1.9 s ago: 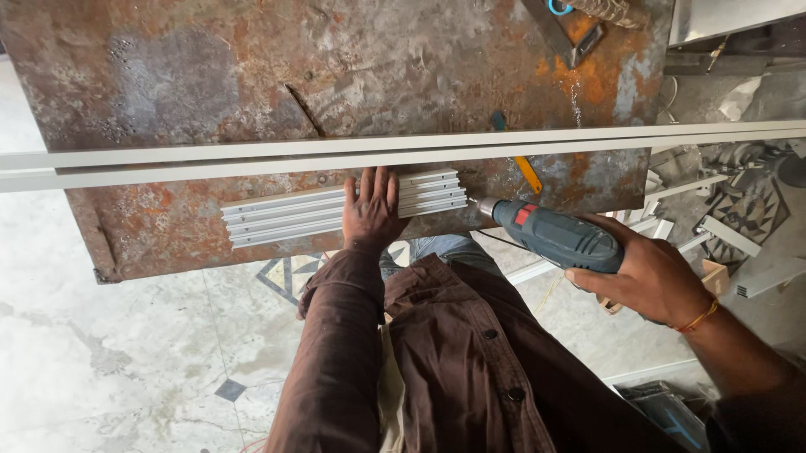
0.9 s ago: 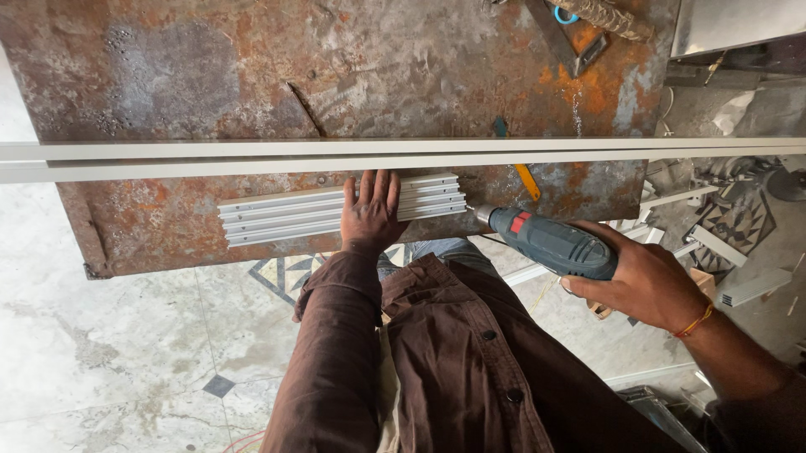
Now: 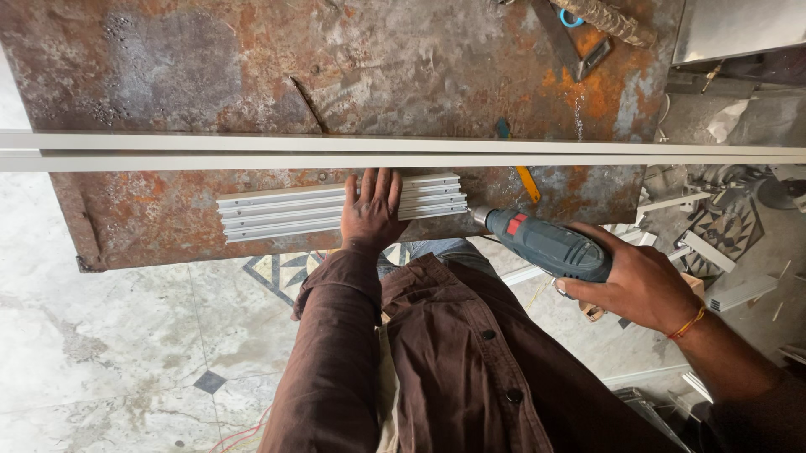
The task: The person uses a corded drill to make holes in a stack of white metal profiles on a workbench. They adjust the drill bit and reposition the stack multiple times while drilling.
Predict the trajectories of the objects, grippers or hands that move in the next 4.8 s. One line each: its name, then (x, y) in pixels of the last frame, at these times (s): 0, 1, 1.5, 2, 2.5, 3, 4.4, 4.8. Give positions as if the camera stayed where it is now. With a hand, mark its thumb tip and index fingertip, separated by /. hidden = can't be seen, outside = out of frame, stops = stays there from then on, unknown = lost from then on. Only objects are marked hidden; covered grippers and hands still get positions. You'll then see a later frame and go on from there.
dark teal corded drill: (547, 244) (539, 236) (528, 231) (515, 236) (512, 244) (511, 245) (538, 243) (530, 240)
right hand: (553, 286)/(568, 225) (556, 283)/(555, 212) (547, 273)/(538, 201) (546, 279)/(523, 204) (555, 297)/(513, 216) (549, 303)/(511, 218) (556, 289)/(561, 221) (549, 288)/(549, 221)

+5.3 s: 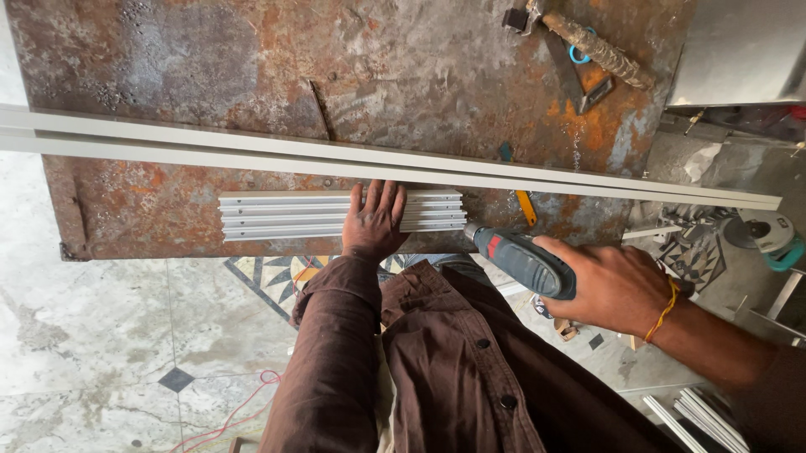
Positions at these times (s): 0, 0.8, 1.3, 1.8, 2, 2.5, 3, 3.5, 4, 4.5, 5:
dark teal corded drill: (524, 260) (522, 260) (534, 258) (595, 296) (579, 326) (537, 320) (521, 292) (509, 284) (511, 277) (516, 271) (516, 269)
left hand: (411, 230)/(399, 186) (414, 231)/(398, 185) (412, 227)/(396, 182) (402, 229)/(390, 180) (391, 230)/(386, 180) (395, 234)/(380, 182) (391, 236)/(379, 185) (394, 232)/(381, 183) (393, 236)/(379, 189) stops
right hand: (542, 305)/(533, 233) (554, 308)/(525, 236) (571, 299)/(541, 231) (620, 338)/(603, 304) (610, 370)/(579, 343) (544, 369)/(559, 334) (510, 335)/(547, 290) (502, 326)/(534, 283) (506, 318)/(533, 275) (511, 312)/(538, 269) (514, 313)/(536, 264)

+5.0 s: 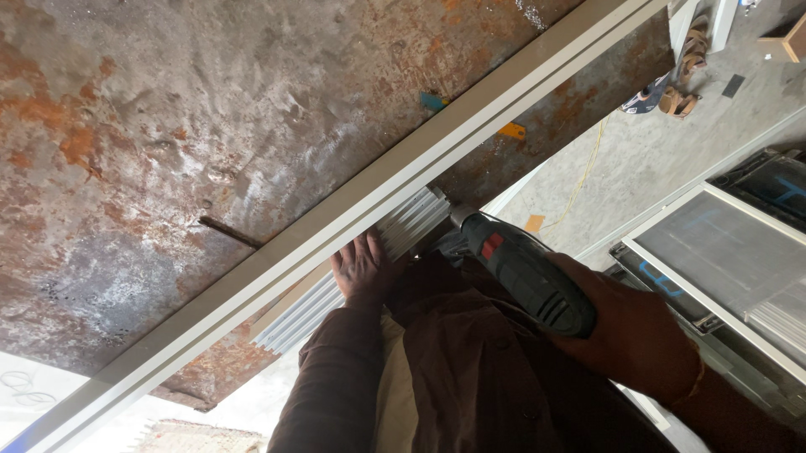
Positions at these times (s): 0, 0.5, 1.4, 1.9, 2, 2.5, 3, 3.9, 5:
dark teal corded drill: (525, 269) (522, 261) (505, 255) (518, 247) (519, 246) (512, 248) (571, 247) (526, 255) (523, 243)
left hand: (409, 252)/(368, 221) (408, 250)/(375, 225) (414, 245)/(382, 222) (415, 244)/(388, 217) (415, 244)/(387, 217) (415, 245)/(385, 216) (407, 244)/(378, 217) (411, 243)/(375, 209) (422, 239)/(382, 213)
right hand: (540, 328)/(549, 248) (552, 325)/(539, 226) (545, 308)/(505, 225) (576, 296)/(522, 212) (570, 292)/(523, 212) (570, 291)/(517, 225) (640, 306)/(594, 216) (543, 313)/(552, 227) (542, 297)/(551, 213)

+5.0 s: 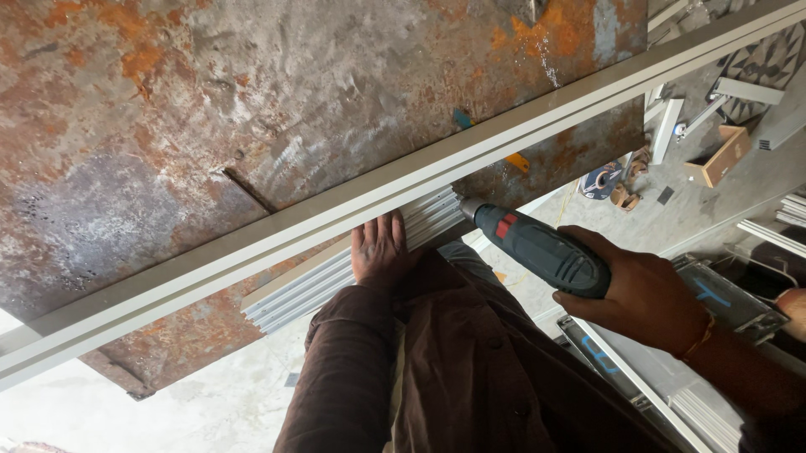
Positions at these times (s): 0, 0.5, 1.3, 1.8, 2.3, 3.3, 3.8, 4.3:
dark teal corded drill: (538, 248) (538, 246) (540, 245) (542, 246) (541, 246) (531, 250) (525, 253) (519, 238)
right hand: (552, 298)/(565, 226) (549, 296)/(564, 225) (553, 296)/(568, 222) (552, 296)/(569, 224) (554, 296)/(565, 224) (556, 305)/(545, 225) (552, 303)/(539, 229) (561, 291)/(529, 208)

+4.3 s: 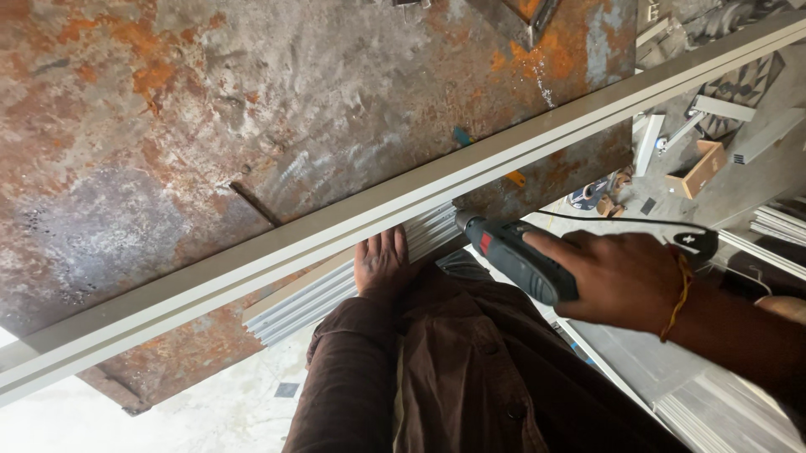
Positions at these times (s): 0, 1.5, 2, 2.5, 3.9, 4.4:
dark teal corded drill: (516, 258) (512, 253) (566, 251) (553, 256) (532, 250) (534, 251)
left hand: (427, 253)/(396, 223) (419, 256)/(391, 218) (413, 258)/(389, 218) (408, 254)/(385, 218) (421, 259)/(389, 219) (424, 258)/(388, 219)
right hand: (556, 309)/(526, 230) (558, 302)/(509, 231) (604, 304)/(587, 233) (567, 306)/(580, 250) (547, 297)/(563, 238) (549, 301)/(566, 234)

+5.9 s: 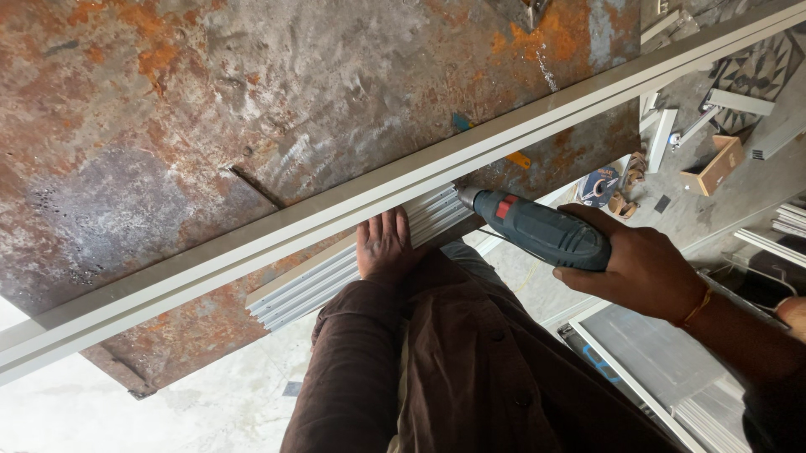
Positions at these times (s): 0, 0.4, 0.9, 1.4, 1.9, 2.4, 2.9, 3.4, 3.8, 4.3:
dark teal corded drill: (538, 228) (531, 224) (529, 230) (523, 237) (524, 223) (522, 215) (517, 216) (522, 219) (523, 222) (524, 225)
right hand: (555, 277)/(566, 208) (557, 265)/(543, 195) (570, 284)/(540, 203) (567, 278)/(535, 217) (584, 269)/(522, 190) (586, 264)/(520, 188) (582, 267)/(515, 197) (580, 258)/(514, 201) (592, 264)/(513, 204) (571, 253)/(508, 208)

